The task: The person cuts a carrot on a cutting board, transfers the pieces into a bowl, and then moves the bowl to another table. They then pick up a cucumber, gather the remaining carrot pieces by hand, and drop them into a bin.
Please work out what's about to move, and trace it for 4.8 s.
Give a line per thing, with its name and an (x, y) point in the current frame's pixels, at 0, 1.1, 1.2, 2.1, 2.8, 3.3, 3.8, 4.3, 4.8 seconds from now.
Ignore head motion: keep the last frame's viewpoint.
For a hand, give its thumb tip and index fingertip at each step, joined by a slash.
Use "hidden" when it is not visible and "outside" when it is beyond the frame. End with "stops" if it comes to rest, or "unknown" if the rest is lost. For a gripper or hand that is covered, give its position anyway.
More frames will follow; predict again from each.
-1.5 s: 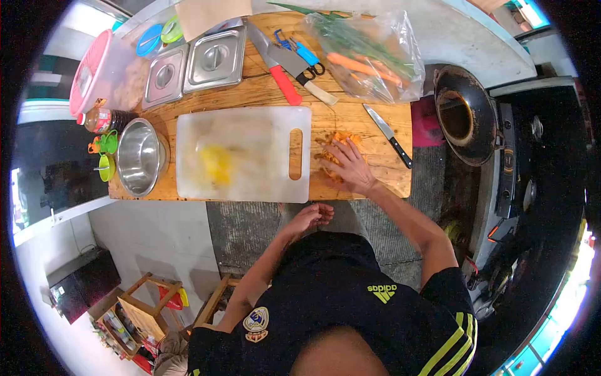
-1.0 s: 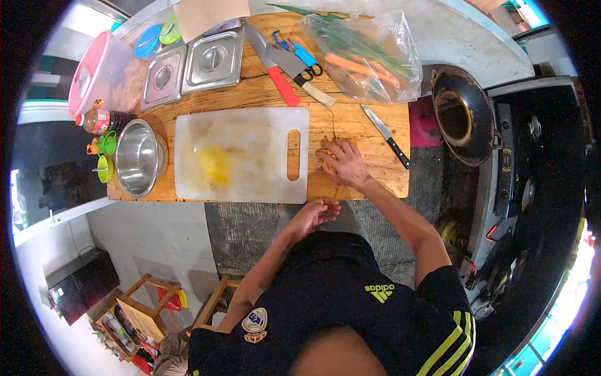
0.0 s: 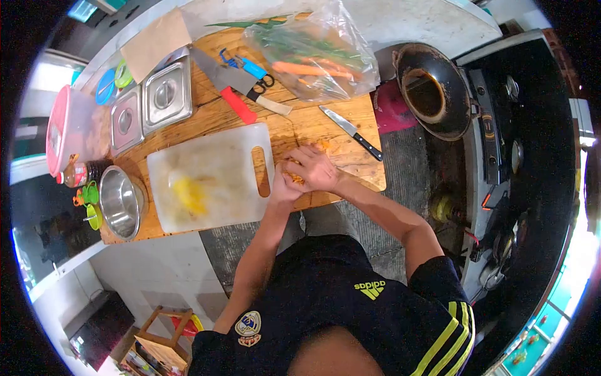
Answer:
bunch of orange carrot peels: (297, 175) (281, 171) (277, 176) (269, 192) (284, 183) (287, 175) (263, 189) (265, 189) (284, 182)
left hand: (288, 157)/(303, 150) (259, 153)/(277, 150) (256, 160)/(273, 159) (253, 176)/(263, 175) (284, 167)/(294, 159) (267, 160)/(285, 155) (247, 178)/(261, 172) (247, 177)/(258, 171) (267, 169)/(283, 159)
right hand: (289, 178)/(287, 167) (312, 179)/(325, 139) (303, 182)/(313, 138) (316, 166)/(310, 154) (288, 185)/(287, 178) (316, 155)/(319, 138) (291, 182)/(282, 166) (328, 189)/(314, 180) (294, 187)/(290, 174)

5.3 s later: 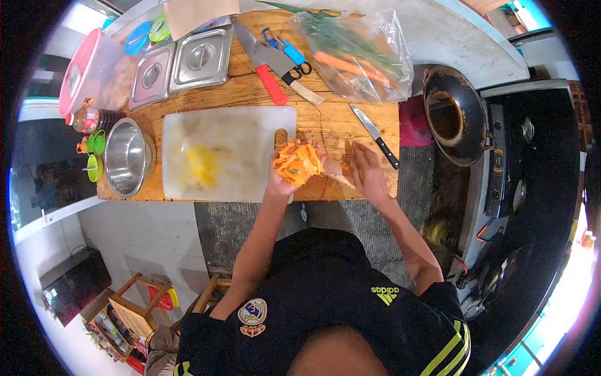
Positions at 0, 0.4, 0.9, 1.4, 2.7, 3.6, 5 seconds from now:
bunch of orange carrot peels: (298, 163) (280, 160) (278, 173) (276, 178) (384, 276) (369, 353) (364, 370)
left hand: (281, 145)/(297, 141) (265, 143)/(277, 138) (266, 153)/(278, 151) (274, 166)/(285, 171) (400, 326)/(395, 334) outside outside
right hand: (353, 167)/(356, 145) (325, 188)/(322, 165) (340, 188)/(338, 167) (331, 211)/(327, 191) (381, 363)/(387, 365) outside outside

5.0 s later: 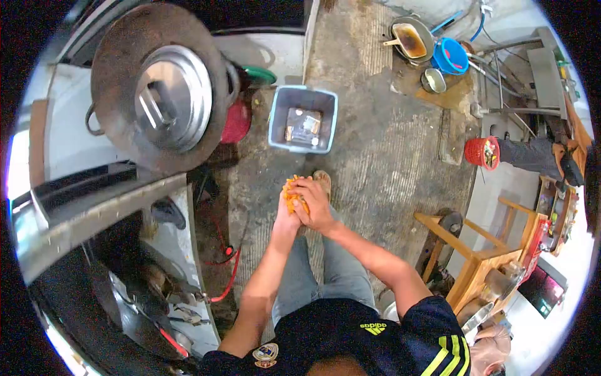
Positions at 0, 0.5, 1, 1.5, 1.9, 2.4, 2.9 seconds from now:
bunch of orange carrot peels: (296, 195) (300, 123) (306, 123) (306, 123) hidden hidden hidden
left hand: (290, 180)/(301, 177) (295, 120)/(303, 118) (294, 115)/(297, 116) (275, 183)/(274, 178) (288, 263)/(285, 256) (344, 328)/(344, 324) (332, 340)/(331, 338)
right hand: (294, 200)/(293, 190) (314, 112)/(316, 116) (334, 131)/(340, 123) (370, 294)/(369, 294) (384, 353)/(378, 349) outside/(404, 373) (412, 369)/(412, 365)

